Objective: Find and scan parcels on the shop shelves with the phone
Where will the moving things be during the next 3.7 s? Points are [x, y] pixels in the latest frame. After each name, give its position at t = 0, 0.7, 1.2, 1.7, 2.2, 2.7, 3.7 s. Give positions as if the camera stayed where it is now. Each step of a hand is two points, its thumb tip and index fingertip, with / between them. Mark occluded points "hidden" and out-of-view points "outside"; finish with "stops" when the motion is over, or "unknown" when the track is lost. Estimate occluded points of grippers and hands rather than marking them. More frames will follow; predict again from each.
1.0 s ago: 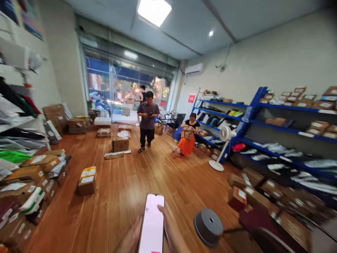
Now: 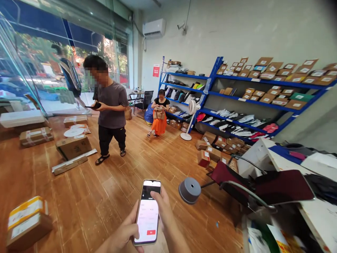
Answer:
smartphone: [148, 212] [156, 214] [156, 212] [156, 213] [156, 216] [159, 217] [158, 215]
left hand: [138, 237]/[142, 194] [150, 224]/[147, 196] [152, 240]/[150, 194] [155, 225]/[147, 196] [154, 239]/[149, 197] [153, 241]/[153, 198] [152, 234]/[148, 197]
right hand: [151, 190]/[150, 187] [160, 185]/[158, 189] [163, 215]/[155, 201] [160, 222]/[156, 203] [161, 230]/[156, 207] [172, 200]/[160, 207] [174, 216]/[170, 196]

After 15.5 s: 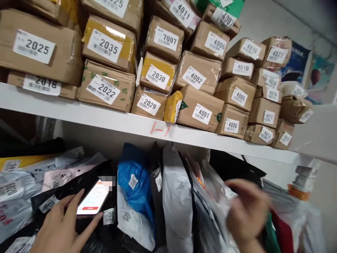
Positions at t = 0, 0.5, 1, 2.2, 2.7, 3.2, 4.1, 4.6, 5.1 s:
smartphone: [94, 197] outside hidden hidden hidden hidden hidden hidden hidden
right hand: [231, 192]/[228, 184] [86, 236]/[111, 214] unknown

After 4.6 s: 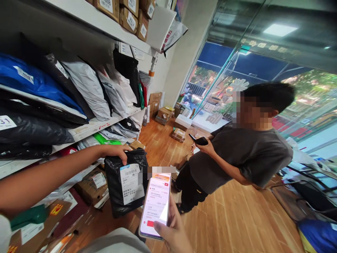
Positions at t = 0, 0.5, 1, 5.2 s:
smartphone: [156, 206] [157, 206] [156, 200] outside
black plastic parcel with white label: [127, 183] [128, 181] [126, 177] [251, 195]
right hand: [156, 224]/[162, 189] [156, 222]/[162, 188] [156, 216]/[161, 186] [330, 227]/[323, 231]

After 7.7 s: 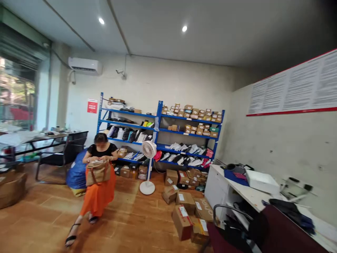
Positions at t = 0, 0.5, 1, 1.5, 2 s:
smartphone: hidden hidden [191, 241] [191, 232] [188, 238]

